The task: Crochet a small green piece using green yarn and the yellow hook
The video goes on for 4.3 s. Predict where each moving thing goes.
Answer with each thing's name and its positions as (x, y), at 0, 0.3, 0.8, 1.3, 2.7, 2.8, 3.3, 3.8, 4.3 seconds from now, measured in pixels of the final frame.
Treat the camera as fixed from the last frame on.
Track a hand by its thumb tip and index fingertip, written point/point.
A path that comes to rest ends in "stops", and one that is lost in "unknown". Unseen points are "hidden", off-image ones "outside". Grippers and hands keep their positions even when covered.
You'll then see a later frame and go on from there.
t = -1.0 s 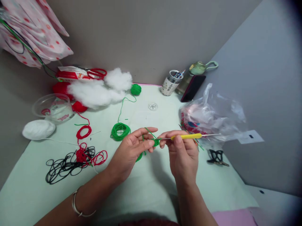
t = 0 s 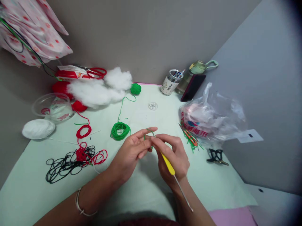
yellow-handled crochet hook: (168, 164) (184, 143) (190, 137) (192, 154) (183, 142) (184, 139) (189, 136) (185, 156) (191, 145)
left hand: (157, 137)/(159, 129) (158, 138)/(157, 130) (156, 136)/(157, 129) (154, 137)/(153, 126) (157, 137)/(155, 129) (156, 136)/(155, 130) (154, 133)/(155, 131) (157, 138)/(158, 128) (154, 134)/(155, 126)
right hand: (159, 144)/(152, 139) (168, 138)/(161, 138) (176, 136)/(167, 136) (171, 146)/(163, 142) (165, 136)/(159, 135) (168, 135)/(162, 135) (176, 135)/(166, 138) (166, 144)/(158, 140) (174, 140)/(166, 139)

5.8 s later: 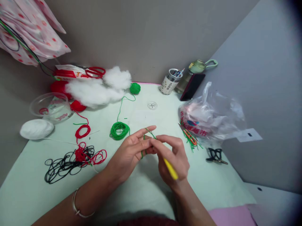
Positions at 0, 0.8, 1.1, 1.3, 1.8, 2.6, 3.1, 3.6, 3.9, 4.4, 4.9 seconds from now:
yellow-handled crochet hook: (170, 168) (184, 141) (186, 136) (188, 136) (164, 166) (190, 140) (187, 136) (190, 148) (184, 146) (181, 141) (182, 156)
right hand: (158, 146)/(152, 141) (168, 136)/(162, 135) (174, 134)/(165, 135) (175, 135)/(166, 136) (156, 146)/(148, 142) (171, 136)/(164, 135) (174, 135)/(164, 136) (169, 141)/(161, 138) (162, 139)/(155, 137) (165, 135)/(159, 134) (161, 145)/(153, 140)

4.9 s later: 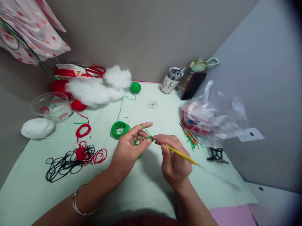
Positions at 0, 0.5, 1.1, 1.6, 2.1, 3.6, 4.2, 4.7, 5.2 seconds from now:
yellow-handled crochet hook: (182, 155) (184, 142) (183, 138) (177, 157) (184, 144) (187, 150) (185, 144) (183, 140) (175, 132)
left hand: (154, 138)/(153, 124) (157, 137)/(157, 127) (156, 137)/(158, 128) (155, 137)/(153, 125) (156, 137)/(156, 127) (155, 139)/(152, 124) (156, 137)/(156, 126) (155, 137)/(156, 128) (150, 133)/(151, 128)
right hand: (161, 144)/(153, 139) (167, 136)/(159, 135) (167, 133)/(160, 133) (160, 145)/(152, 141) (163, 138)/(156, 136) (168, 144)/(160, 139) (164, 138)/(157, 136) (167, 136)/(161, 135) (167, 130)/(162, 132)

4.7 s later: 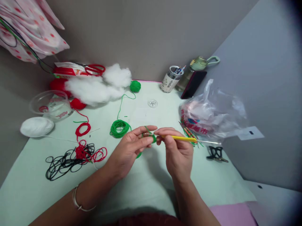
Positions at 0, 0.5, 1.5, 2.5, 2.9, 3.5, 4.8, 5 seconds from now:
yellow-handled crochet hook: (183, 138) (175, 131) (180, 132) (185, 157) (190, 150) (193, 141) (177, 152) (183, 151)
small green crochet piece: (153, 138) (152, 137) (154, 136) (150, 137) (151, 137) (150, 135) (149, 135) (148, 134)
left hand: (155, 135)/(156, 126) (150, 131)/(151, 126) (155, 135)/(155, 124) (151, 137)/(152, 124) (156, 136)/(157, 125) (154, 133)/(155, 127) (152, 133)/(151, 123) (149, 131)/(149, 122)
right hand: (168, 134)/(162, 133) (168, 128)/(163, 131) (169, 129)/(163, 130) (163, 147)/(156, 141) (167, 142)/(161, 138) (171, 136)/(164, 134) (161, 141)/(152, 137) (165, 141)/(157, 137)

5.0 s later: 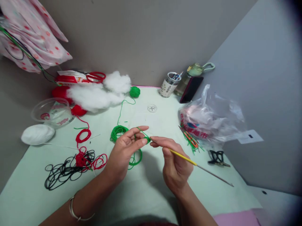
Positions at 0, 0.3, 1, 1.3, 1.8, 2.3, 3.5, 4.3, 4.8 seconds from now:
yellow-handled crochet hook: (182, 157) (185, 141) (174, 176) (178, 189) (222, 183) (193, 155) (174, 142) (165, 135) (171, 140)
small green crochet piece: (147, 140) (149, 141) (147, 140) (150, 148) (148, 170) (131, 150) (129, 144) (130, 145) (127, 146)
left hand: (149, 137)/(148, 128) (151, 138)/(151, 128) (148, 139)/(149, 133) (153, 149)/(152, 137) (150, 165)/(150, 138) (135, 146)/(138, 132) (131, 137)/(133, 124) (130, 136)/(129, 117) (129, 138)/(127, 139)
right hand: (164, 147)/(156, 143) (171, 139)/(163, 138) (156, 154)/(148, 151) (157, 160)/(149, 155) (180, 169)/(166, 173) (162, 148)/(149, 149) (155, 139)/(144, 139) (152, 134)/(142, 138) (156, 137)/(145, 138)

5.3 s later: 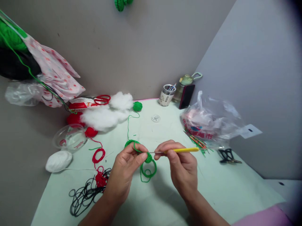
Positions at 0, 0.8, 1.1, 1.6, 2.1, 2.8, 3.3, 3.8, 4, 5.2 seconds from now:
yellow-handled crochet hook: (184, 150) (179, 156) (181, 158) (184, 149) (169, 185) (173, 172) (175, 145) (182, 168) (162, 188) (181, 150)
left hand: (148, 151)/(146, 153) (154, 156)/(142, 133) (152, 153)/(142, 133) (151, 152)/(144, 135) (154, 154)/(143, 137) (150, 150)/(150, 140) (150, 153)/(148, 142) (149, 154)/(146, 144) (153, 155)/(147, 141) (147, 153)/(148, 143)
right hand: (168, 149)/(159, 151) (157, 153)/(154, 154) (160, 153)/(156, 152) (169, 150)/(161, 151) (158, 162)/(148, 159) (158, 155)/(151, 153) (163, 145)/(157, 148) (161, 161)/(151, 159) (153, 165)/(143, 161) (167, 149)/(161, 152)

